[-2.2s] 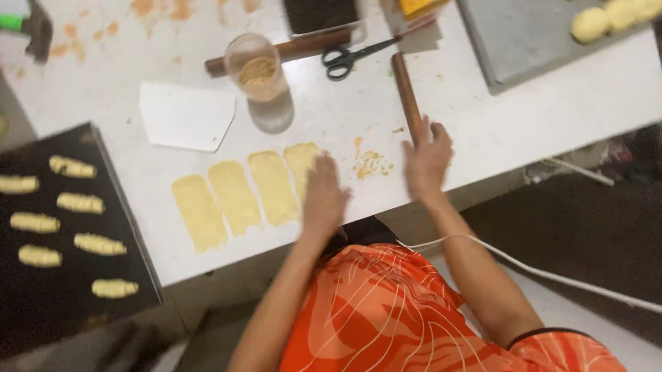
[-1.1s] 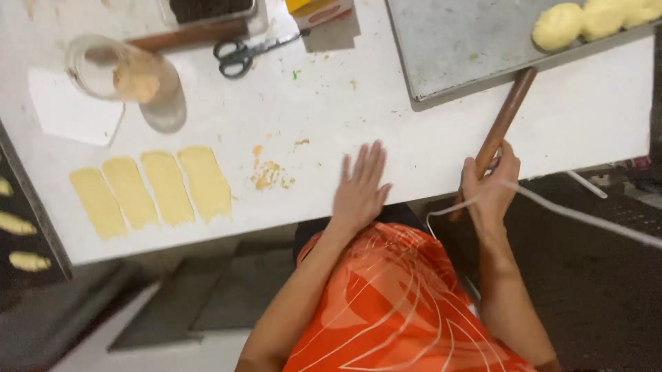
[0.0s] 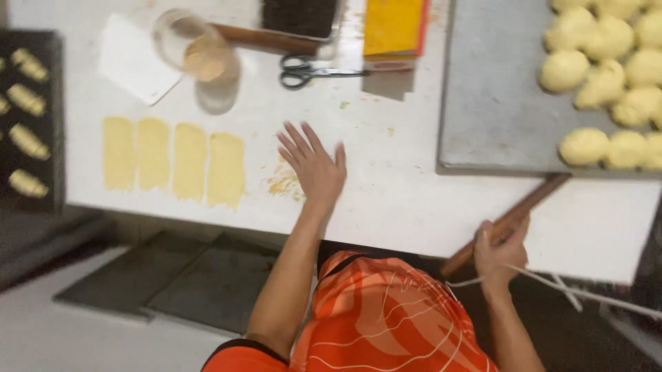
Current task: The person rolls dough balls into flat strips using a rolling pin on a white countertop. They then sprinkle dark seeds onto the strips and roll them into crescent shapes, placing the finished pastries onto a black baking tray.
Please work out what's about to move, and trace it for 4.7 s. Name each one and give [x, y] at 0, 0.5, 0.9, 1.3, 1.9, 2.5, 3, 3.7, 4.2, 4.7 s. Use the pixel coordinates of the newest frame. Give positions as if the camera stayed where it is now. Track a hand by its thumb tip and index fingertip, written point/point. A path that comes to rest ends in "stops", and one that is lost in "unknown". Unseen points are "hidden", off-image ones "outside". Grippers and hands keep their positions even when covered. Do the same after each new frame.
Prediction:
piece of yellow dough: [584, 147] [584, 147] [584, 147] [518, 165] [406, 196] [372, 200] [286, 218] [292, 190] [294, 187] [294, 183]
piece of yellow dough: [626, 150] [626, 150] [626, 150] [626, 150] [626, 150] [620, 153] [533, 125] [346, 204] [346, 204] [335, 188]
left hand: [342, 148]/[304, 126] [384, 234]/[372, 201] [361, 134]/[330, 108] [337, 166]/[336, 189] [435, 214]/[419, 182] [365, 191]/[382, 181] [300, 225]/[286, 206] [290, 203]/[275, 173] [284, 192]/[272, 172] [335, 196]/[330, 176]
right hand: [486, 226]/[525, 217] [553, 228]/[570, 221] [582, 178]/[615, 158] [571, 158]/[584, 152] [437, 204]/[432, 195] [610, 167]/[624, 121] [509, 144]/[519, 126] [313, 209]/[320, 200] [299, 180]/[320, 164] [359, 187]/[361, 179]

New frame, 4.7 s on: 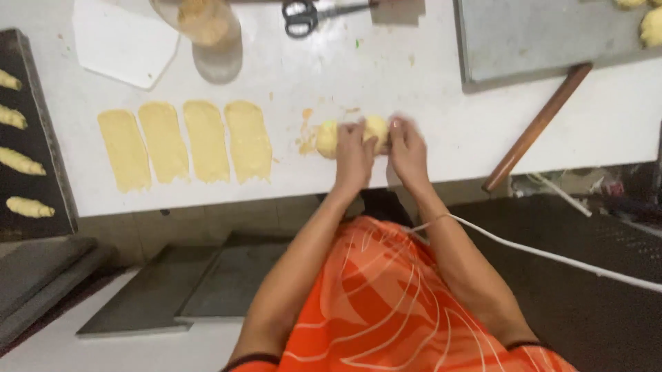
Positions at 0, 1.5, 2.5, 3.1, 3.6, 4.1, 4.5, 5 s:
wooden rolling pin: [538, 127] [351, 108] [351, 189] [349, 159] [351, 144] [347, 95] [344, 84] [344, 135]
piece of yellow dough: [330, 139] [326, 136] [326, 142] [330, 141] [335, 146] [328, 134] [325, 136] [324, 126]
piece of yellow dough: [375, 133] [364, 134] [369, 139] [369, 139] [373, 143] [364, 136] [365, 134] [361, 121]
left hand: [376, 142]/[366, 123] [309, 107]/[288, 78] [316, 196]/[299, 170] [318, 138]/[296, 108] [312, 126]/[294, 99] [306, 71]/[280, 47] [299, 94]/[294, 72] [314, 107]/[287, 78]
right hand: [402, 124]/[399, 118] [382, 105]/[386, 74] [375, 192]/[386, 169] [377, 137]/[394, 106] [383, 126]/[394, 97] [365, 79]/[374, 54] [378, 85]/[376, 70] [363, 109]/[377, 79]

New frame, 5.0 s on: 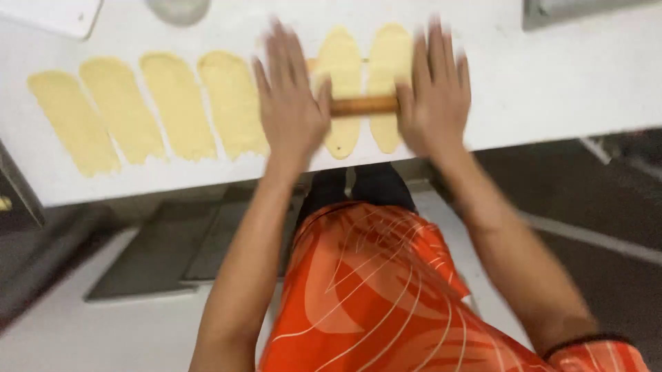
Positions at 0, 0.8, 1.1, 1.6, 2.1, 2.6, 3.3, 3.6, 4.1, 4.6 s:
wooden rolling pin: [364, 105] [474, 94] [436, 92] stops
piece of yellow dough: [339, 92] [326, 132] [336, 133] [338, 140] [328, 214] [277, 134] [278, 114] [283, 119] [288, 116] [289, 109]
piece of yellow dough: [389, 88] [382, 117] stops
left hand: [328, 67]/[292, 24] [304, 123]/[297, 103] [322, 95]/[324, 88] [329, 104]/[330, 99] [324, 232]/[330, 227] [251, 155]/[245, 149] [297, 194]/[296, 174] [269, 150]/[269, 140] [257, 73]/[253, 71] [373, 77]/[368, 51]
right hand: [394, 72]/[415, 29] [475, 143]/[497, 126] [356, 79]/[361, 53] [360, 93]/[359, 91] [357, 226]/[351, 220] [306, 149]/[304, 146] [296, 195]/[292, 171] [313, 145]/[309, 131] [289, 69]/[294, 68] [400, 73]/[409, 50]

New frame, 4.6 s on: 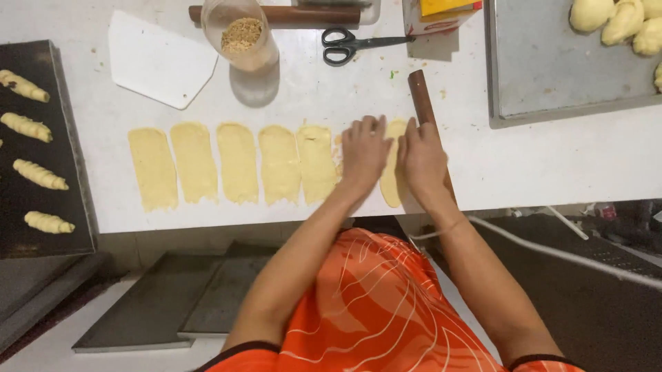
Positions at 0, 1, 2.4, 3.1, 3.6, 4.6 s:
piece of yellow dough: [394, 163] [419, 245] [358, 163] stops
left hand: [387, 137]/[383, 119] [411, 244]/[412, 239] [357, 226]/[359, 208] [352, 135]/[346, 130] [357, 145]/[342, 116] [254, 226]/[242, 214]
right hand: [407, 135]/[413, 119] [444, 244]/[438, 241] [356, 224]/[356, 203] [368, 129]/[373, 123] [364, 141]/[359, 115] outside

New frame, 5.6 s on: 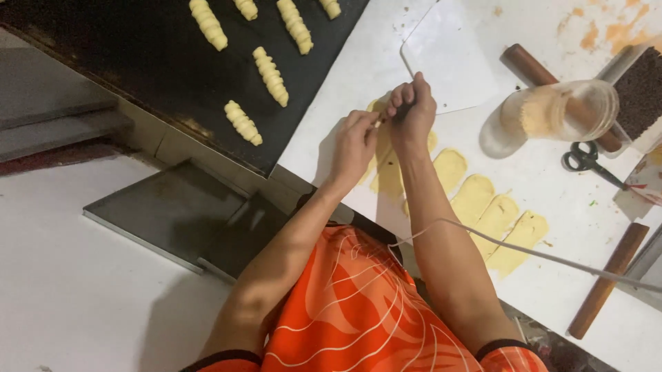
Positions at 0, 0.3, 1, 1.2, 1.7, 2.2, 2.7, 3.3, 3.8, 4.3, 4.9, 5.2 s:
handful of dark chocolate chips: [403, 107] [398, 113] [438, 134] [437, 133] [467, 145] [466, 167] [449, 165] stops
handful of dark chocolate chips: hidden hidden hidden hidden hidden hidden hidden hidden [660, 109] [519, 189] [510, 192] [528, 216]
left hand: [374, 129]/[379, 117] [376, 127]/[379, 108] [384, 126]/[387, 124] [403, 132]/[406, 128] [409, 154]/[411, 147] [430, 170]/[436, 162] [465, 170]/[472, 158] [440, 178]/[451, 167] [440, 189]/[452, 180] [481, 201]/[489, 191] [479, 207]/[488, 192] [487, 207]/[491, 193]
right hand: [421, 73]/[410, 103] [420, 70]/[406, 102] [469, 103]/[446, 127] [471, 104]/[448, 127] [495, 127]/[478, 142] [496, 160]/[477, 158] [520, 173]/[505, 172] [604, 93]/[624, 88] outside [555, 179]/[535, 187] [544, 186]/[523, 196] [561, 212]/[542, 216]

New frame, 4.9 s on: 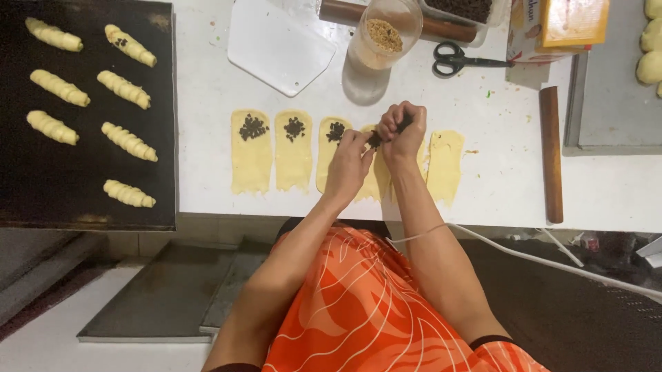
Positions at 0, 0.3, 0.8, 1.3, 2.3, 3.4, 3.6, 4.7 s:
handful of dark chocolate chips: [401, 123] [430, 135] [440, 137] [467, 143] [448, 141] [448, 141] [448, 141] hidden
left hand: [371, 152]/[372, 135] [380, 148]/[377, 133] [410, 152]/[408, 139] [420, 144]/[421, 134] [394, 161]/[395, 149] [362, 142]/[367, 128] [364, 150]/[367, 135] [317, 152]/[320, 139]
right hand: [411, 102]/[401, 121] [441, 117]/[429, 129] [454, 118]/[446, 132] [486, 121]/[471, 136] outside [430, 142]/[432, 131] [384, 142]/[378, 131] [411, 87]/[408, 79]

